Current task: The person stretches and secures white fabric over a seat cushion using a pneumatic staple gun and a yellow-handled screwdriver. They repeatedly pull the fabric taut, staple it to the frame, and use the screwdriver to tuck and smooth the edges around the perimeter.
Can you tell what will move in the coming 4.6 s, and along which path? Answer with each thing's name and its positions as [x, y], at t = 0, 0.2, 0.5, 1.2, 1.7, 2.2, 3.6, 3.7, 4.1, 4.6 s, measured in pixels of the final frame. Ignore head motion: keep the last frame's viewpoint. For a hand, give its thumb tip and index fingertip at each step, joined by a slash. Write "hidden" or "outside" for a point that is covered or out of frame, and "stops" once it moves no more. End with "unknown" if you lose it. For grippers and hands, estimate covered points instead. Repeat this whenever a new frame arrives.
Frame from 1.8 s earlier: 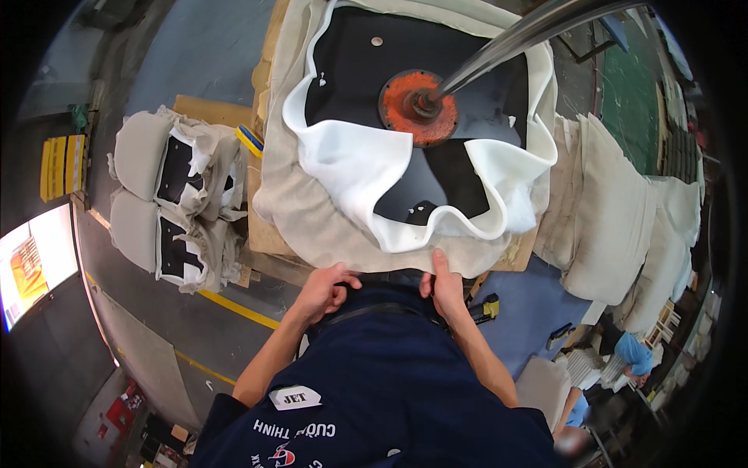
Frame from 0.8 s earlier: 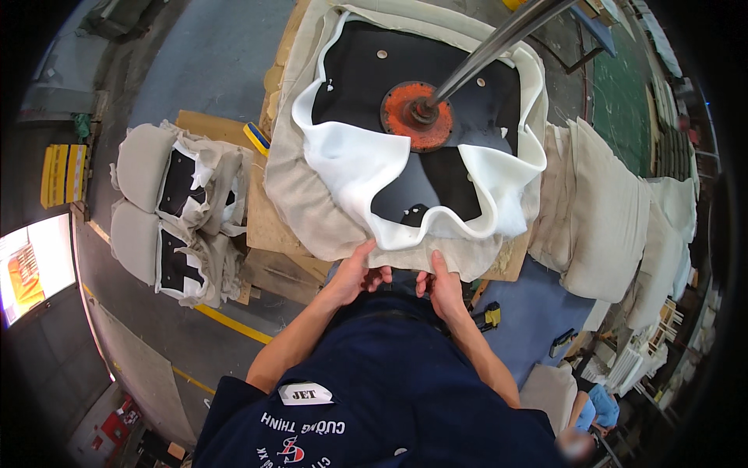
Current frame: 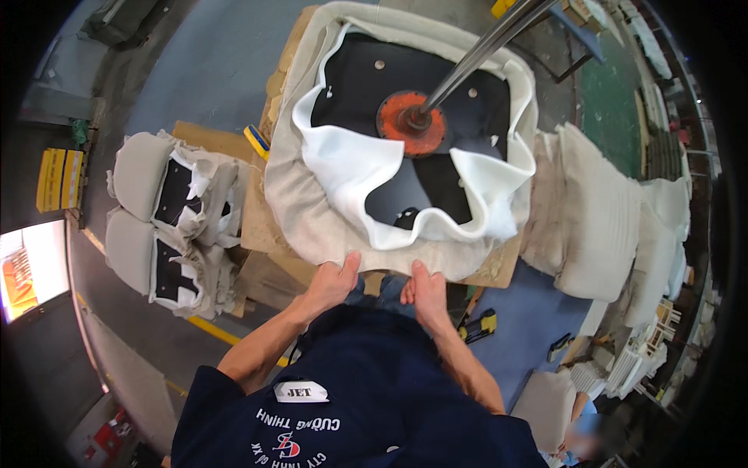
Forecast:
seat cushion with beige fabric cover and black base: [402, 143] [403, 145] [400, 144] [407, 139] [427, 136] [441, 134] [480, 158] [481, 152] [479, 141] [444, 135]
yellow and black pneumatic staple gun: [479, 326] [479, 326] [479, 326] [479, 326] [479, 326] [479, 326] [484, 345] [495, 340] [488, 268] [467, 231]
left hand: [357, 251]/[350, 287] [348, 253]/[338, 292] [340, 250]/[333, 288] [292, 232]/[329, 239] [301, 224]/[306, 257] [378, 241]/[392, 238] [464, 223]/[465, 216] [483, 239]/[481, 233] [469, 201]/[466, 197] [435, 176]/[431, 168]
right hand: [416, 258]/[407, 289] [420, 265]/[398, 276] [439, 260]/[424, 260] [463, 272]/[439, 262] [474, 264]/[462, 290] [493, 251]/[495, 238] [468, 346]/[473, 346] [475, 342]/[488, 332] [462, 293]/[484, 253] [451, 261]/[464, 233]

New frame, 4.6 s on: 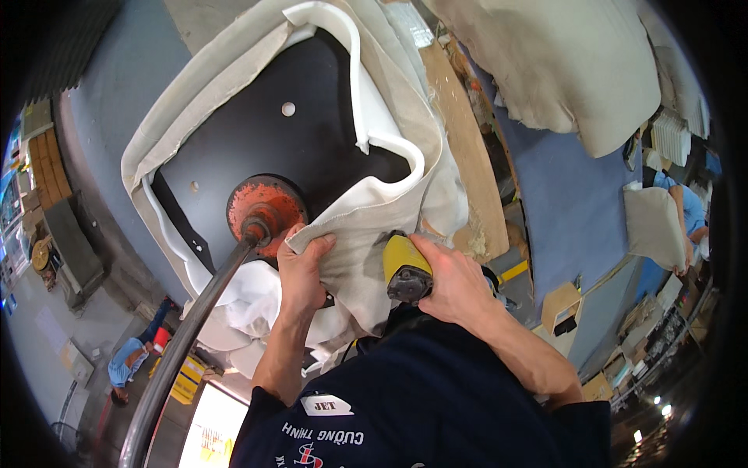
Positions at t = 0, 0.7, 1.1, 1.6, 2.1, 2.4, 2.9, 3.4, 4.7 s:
seat cushion with beige fabric cover and black base: [292, 187] [295, 219] [289, 205] [297, 205] [296, 203] [298, 201] [286, 209] [286, 215] [296, 205]
yellow and black pneumatic staple gun: [406, 268] [466, 204] [472, 202] [464, 203] [459, 201] [454, 195] [472, 204] [481, 191] [442, 189]
left hand: [329, 239]/[317, 241] [403, 233]/[364, 219] [363, 193]/[346, 215] [354, 204]/[346, 218] [347, 221]/[340, 237] [349, 220]/[344, 234] [410, 225]/[378, 227] [406, 234]/[398, 237] [375, 248]/[366, 250]
right hand: [419, 293]/[415, 240] [469, 252]/[449, 222] [460, 257]/[455, 246] [440, 266]/[435, 258] [444, 266]/[436, 252] [437, 259]/[439, 249] [464, 252]/[452, 243] [472, 239]/[455, 223] [438, 244]/[432, 220]

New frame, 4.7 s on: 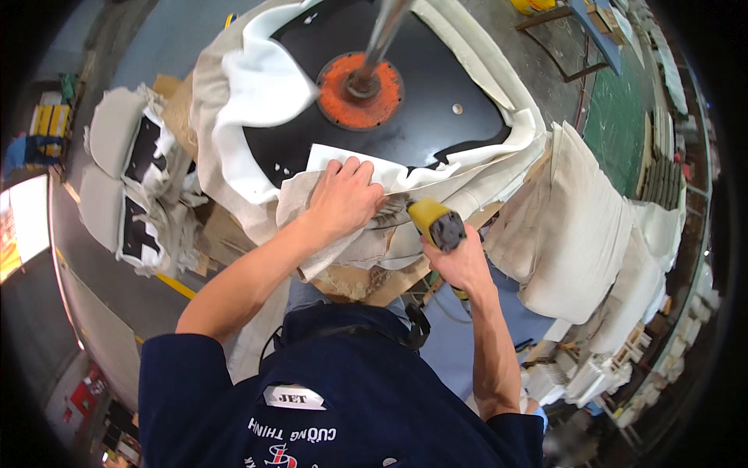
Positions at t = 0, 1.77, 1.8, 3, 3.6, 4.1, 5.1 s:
seat cushion with beige fabric cover and black base: [362, 122] [369, 115] [371, 119] [375, 110] stops
yellow and black pneumatic staple gun: [436, 227] [474, 302] [477, 309] [424, 318] [410, 349] [408, 350] [418, 346]
left hand: [378, 204]/[369, 198] [411, 201]/[416, 188] [414, 206]/[424, 191] [377, 348]/[403, 306] [401, 367]/[386, 351] [395, 365]/[386, 355] [395, 362]/[406, 346]
right hand: [427, 244]/[432, 229] [457, 310]/[462, 285] [459, 316]/[464, 291] [418, 322]/[415, 311] [359, 408]/[361, 410] [366, 408]/[366, 408] [392, 412]/[393, 412]

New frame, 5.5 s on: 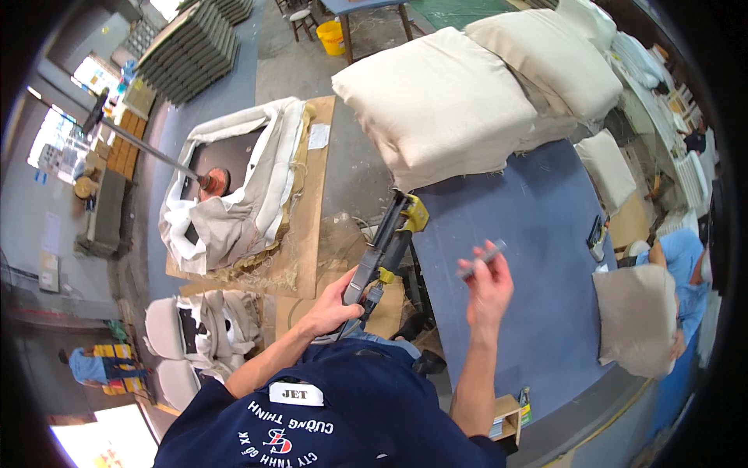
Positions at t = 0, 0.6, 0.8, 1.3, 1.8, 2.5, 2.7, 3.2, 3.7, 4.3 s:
yellow and black pneumatic staple gun: [389, 243] [312, 223] [310, 215] [275, 206] [271, 197] [306, 170] [304, 160] [323, 158] [339, 198] [274, 187]
strip of silver staples: [480, 260] [326, 184] [312, 191] [280, 188] hidden hidden hidden hidden hidden hidden
left hand: [361, 311]/[370, 264] [304, 283]/[306, 241] [306, 274]/[301, 234] [280, 264]/[271, 225] [273, 254]/[264, 216] [225, 202]/[241, 185] [227, 177]/[230, 162] [259, 211]/[249, 193] [265, 194]/[257, 192] [262, 203]/[261, 206]
right hand: [478, 260]/[485, 243] [324, 185]/[331, 169] [308, 191]/[317, 176] [275, 191]/[292, 159] [273, 180]/[295, 146] [318, 143]/[300, 145] [314, 139]/[297, 142] [329, 170]/[316, 157] [334, 213]/[336, 207] [277, 192]/[276, 190]

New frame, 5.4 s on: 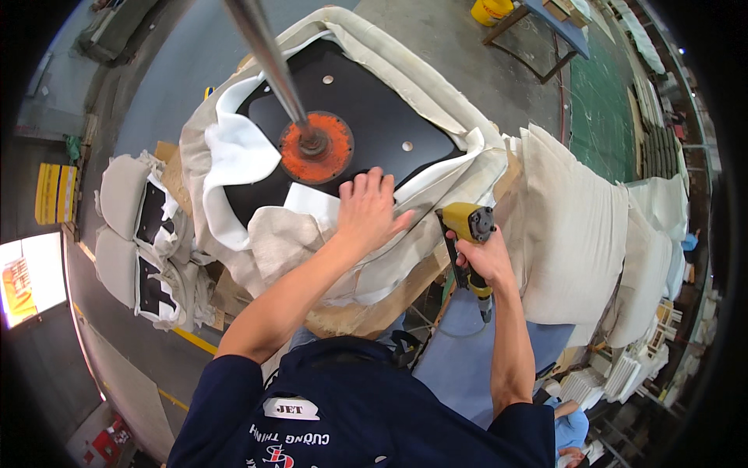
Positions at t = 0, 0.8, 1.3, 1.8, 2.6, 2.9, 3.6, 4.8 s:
seat cushion with beige fabric cover and black base: [333, 166] [332, 167] [324, 169] [321, 170] [320, 169] [326, 174] [348, 176] [348, 165]
yellow and black pneumatic staple gun: [467, 232] [443, 200] [441, 213] [431, 224] [419, 244] [421, 235] [386, 304] [374, 292]
left hand: [405, 209]/[388, 186] [399, 206]/[398, 183] [376, 257]/[388, 228] [368, 254]/[377, 225] [372, 252]/[379, 221] [313, 251]/[304, 224] [349, 280]/[346, 265] [356, 212]/[357, 206]
right hand: [458, 242]/[453, 229] [436, 208]/[436, 206] [433, 222]/[435, 223] [422, 235]/[425, 234] [409, 259]/[410, 246] [418, 252]/[414, 229] [379, 324]/[397, 282] [363, 310]/[397, 276]

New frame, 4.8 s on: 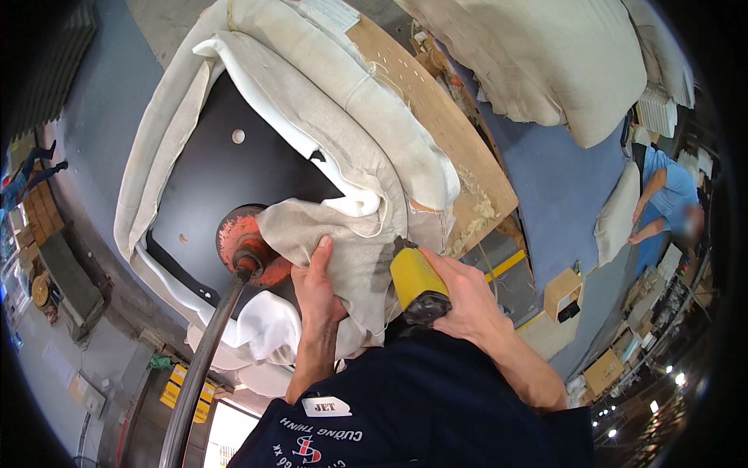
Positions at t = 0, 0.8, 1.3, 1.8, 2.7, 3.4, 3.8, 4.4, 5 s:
seat cushion with beige fabric cover and black base: [275, 199] [276, 199] [275, 200] [276, 207] [276, 201] [270, 194] [264, 194] [271, 253] [268, 248]
yellow and black pneumatic staple gun: [417, 284] [408, 292] [409, 284] [430, 280] [398, 278] [385, 282] [380, 293] [397, 206] [425, 251]
left hand: [326, 238]/[324, 221] [334, 201]/[340, 199] [324, 166]/[334, 177] [378, 270]/[364, 271] [338, 220]/[347, 218] [335, 192]/[342, 191] [330, 180]/[340, 188] [442, 322]/[432, 305] [316, 296]/[320, 291]
right hand: [424, 309]/[424, 245] [414, 313]/[417, 255] [419, 307]/[420, 255] [427, 300]/[434, 248] [405, 304]/[409, 250] [398, 312]/[399, 255] [396, 318]/[392, 258] [419, 236]/[414, 218] [438, 272]/[421, 225]

